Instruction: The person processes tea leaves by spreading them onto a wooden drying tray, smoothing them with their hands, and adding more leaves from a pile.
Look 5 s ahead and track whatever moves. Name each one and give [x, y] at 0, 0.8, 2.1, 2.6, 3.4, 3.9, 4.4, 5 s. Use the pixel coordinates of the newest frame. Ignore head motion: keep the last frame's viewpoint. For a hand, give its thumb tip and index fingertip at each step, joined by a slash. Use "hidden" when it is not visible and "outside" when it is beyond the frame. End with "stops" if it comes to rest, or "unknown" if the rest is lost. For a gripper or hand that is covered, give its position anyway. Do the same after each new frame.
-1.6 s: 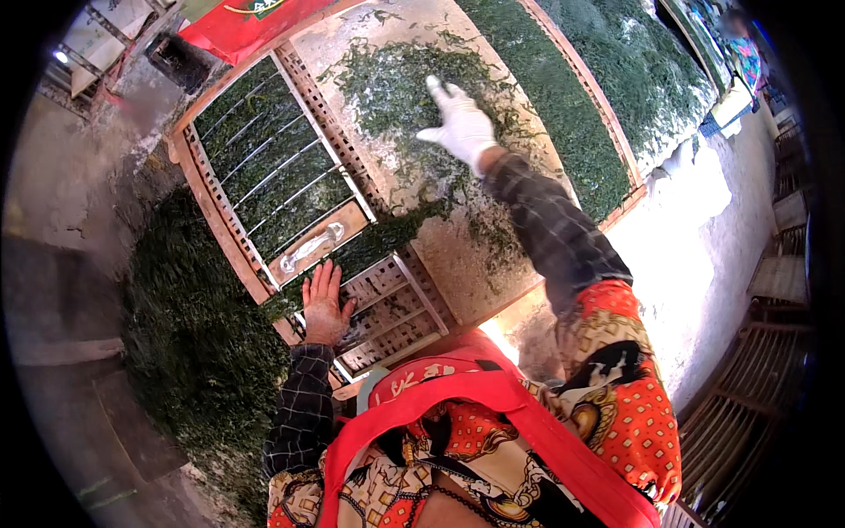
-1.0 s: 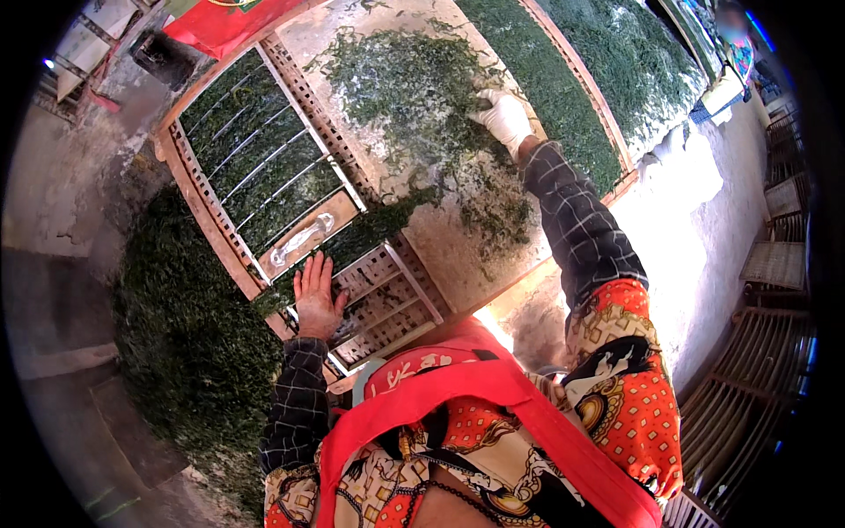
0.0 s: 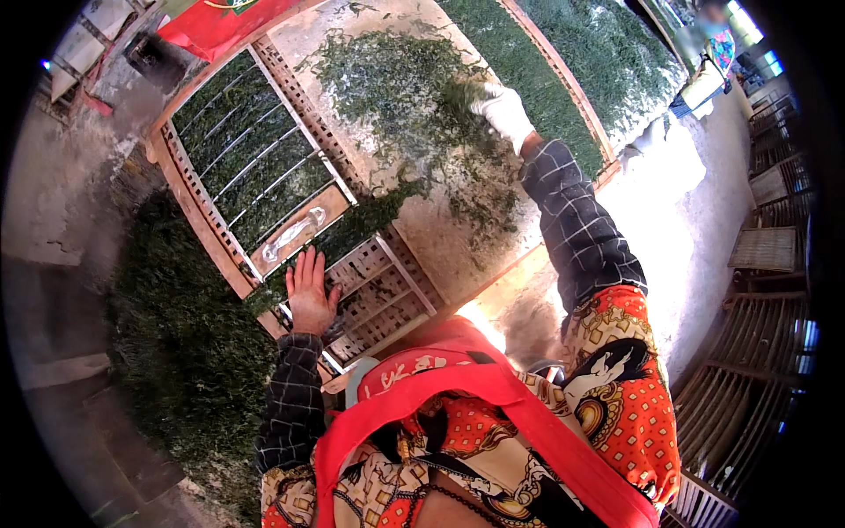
small handful of green tea leaves: [466, 94] [483, 82] [312, 248] [321, 247] hidden hidden hidden hidden
left hand: [336, 287]/[322, 254] [346, 281]/[331, 245] [313, 256]/[298, 245] [297, 270]/[284, 262] [295, 290]/[289, 280] [285, 303]/[261, 273] [284, 273]/[279, 263] [291, 292]/[262, 258]
right hand: [470, 116]/[472, 99] [492, 71]/[500, 57] [332, 256]/[319, 232] [357, 224]/[352, 214] [323, 264]/[311, 248] [298, 293]/[285, 270] [308, 298]/[292, 274] [306, 298]/[303, 280]

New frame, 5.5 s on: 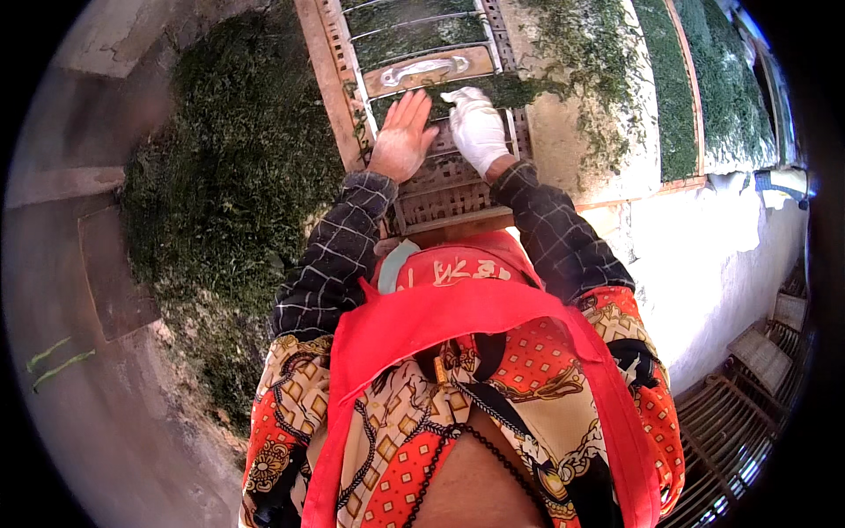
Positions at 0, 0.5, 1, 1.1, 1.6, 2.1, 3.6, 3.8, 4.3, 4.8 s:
wooden press board with metal handle: [426, 70] [426, 70] [426, 70] [426, 70] [426, 70] [426, 70] [421, 105] [418, 107] [387, 127] [387, 127]
bunch of long green tea leaves: hidden hidden hidden hidden hidden hidden [219, 187] [177, 194] [95, 231] [129, 179]
left hand: [423, 130]/[419, 99] [436, 135]/[446, 104] [493, 138]/[492, 106] [487, 133]/[488, 108] [475, 141]/[483, 114] [397, 142]/[383, 105] [211, 202]/[198, 181] [166, 208]/[150, 187] unknown
right hand: [455, 108]/[451, 99] [506, 104]/[497, 78] [483, 92]/[485, 88] [452, 96]/[454, 92] [473, 92]/[473, 85] [428, 102]/[415, 73] [436, 76]/[434, 84] [437, 72]/[434, 80] [398, 42]/[390, 52] [107, 112]/[101, 143]

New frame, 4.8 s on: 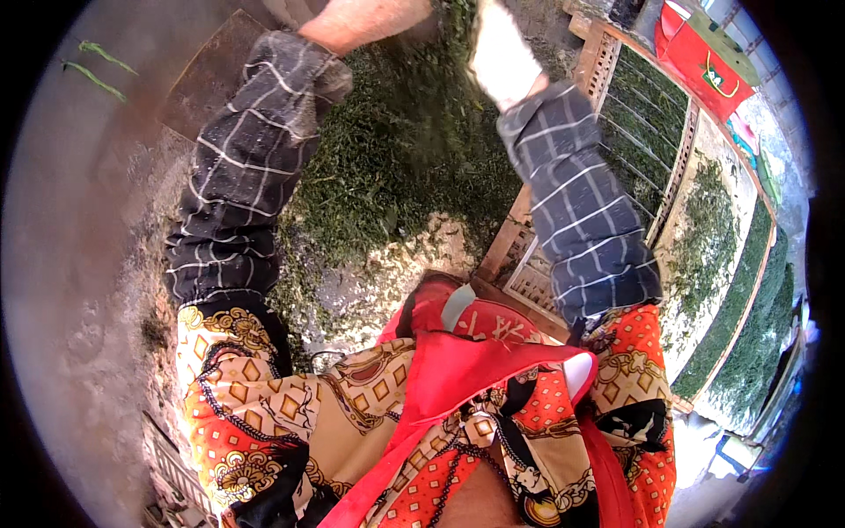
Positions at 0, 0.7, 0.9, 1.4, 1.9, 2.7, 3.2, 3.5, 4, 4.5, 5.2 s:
bunch of long green tea leaves: [442, 46] [427, 139] [432, 114] [465, 83] [436, 49] [521, 91] [498, 206] [532, 221] [532, 224] [559, 245] [577, 250]
left hand: [444, 3]/outside [384, 73]/[401, 48] [419, 105]/[438, 64] [439, 124]/[441, 121] [411, 164]/[415, 159] [528, 104]/[503, 111] [495, 195]/[514, 212] [531, 182]/[528, 191] [493, 176]/[488, 176] [529, 249]/[551, 233] [542, 264]/[561, 247]
right hand: outside [431, 111]/[430, 122] [445, 80]/[439, 89] outside/[437, 9] unknown

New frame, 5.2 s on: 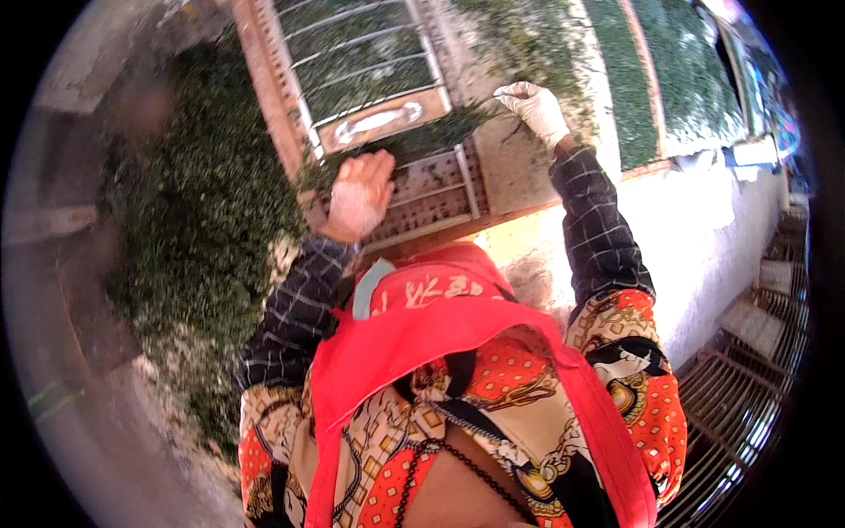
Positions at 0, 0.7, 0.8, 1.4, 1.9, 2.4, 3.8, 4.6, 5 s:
bunch of long green tea leaves: [403, 144] [393, 155] [392, 156] [394, 149] [389, 149] [386, 152] [400, 145] stops
small handful of green tea leaves: hidden [536, 30] [536, 32] [399, 128] [388, 145] hidden hidden hidden hidden
left hand: [384, 189]/[385, 157] [399, 192]/[402, 152] [401, 192]/[403, 152] [383, 139]/[387, 123] [381, 168]/[378, 146] [356, 172]/[352, 158] [327, 190]/[318, 160] [337, 151]/[321, 123] [353, 188]/[337, 157]
right hand: [501, 99]/[502, 97] [528, 35]/[543, 18] [533, 38]/[539, 25] [400, 137]/[392, 111] [399, 161]/[396, 138] [416, 158]/[404, 132] [353, 193]/[345, 164] [354, 198]/[352, 179] [371, 179]/[365, 167]

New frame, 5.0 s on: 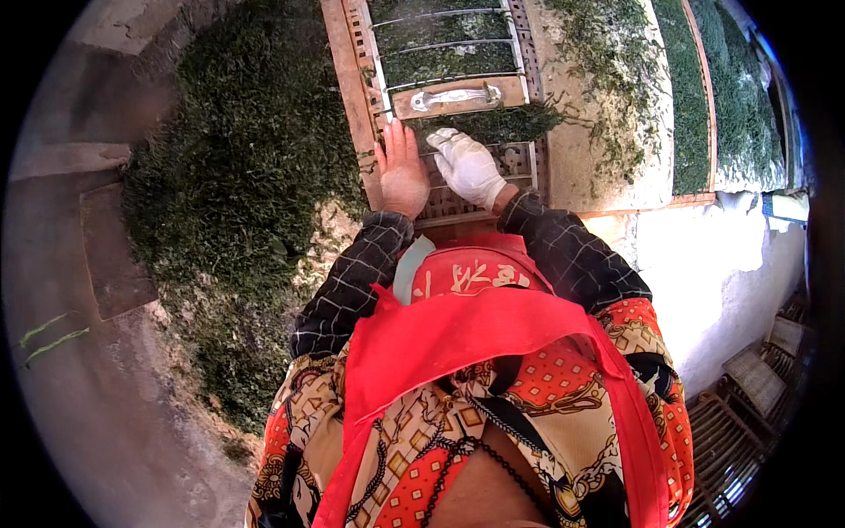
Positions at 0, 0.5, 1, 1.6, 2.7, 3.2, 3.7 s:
bunch of long green tea leaves: [473, 127] [467, 126] [471, 128] [446, 132] [457, 129] [449, 131] [468, 129]
left hand: [415, 160]/[404, 127] [370, 158]/[368, 152] [452, 164]/[456, 129] [508, 162]/[515, 136] [401, 159]/[396, 123] [389, 153]/[388, 146] [416, 136]/[419, 125]
right hand: [438, 154]/[433, 141] [456, 140]/[448, 131] [528, 132]/[524, 118] [504, 121]/[505, 119] [516, 136]/[507, 116] [471, 143]/[468, 137] [497, 153]/[502, 146]

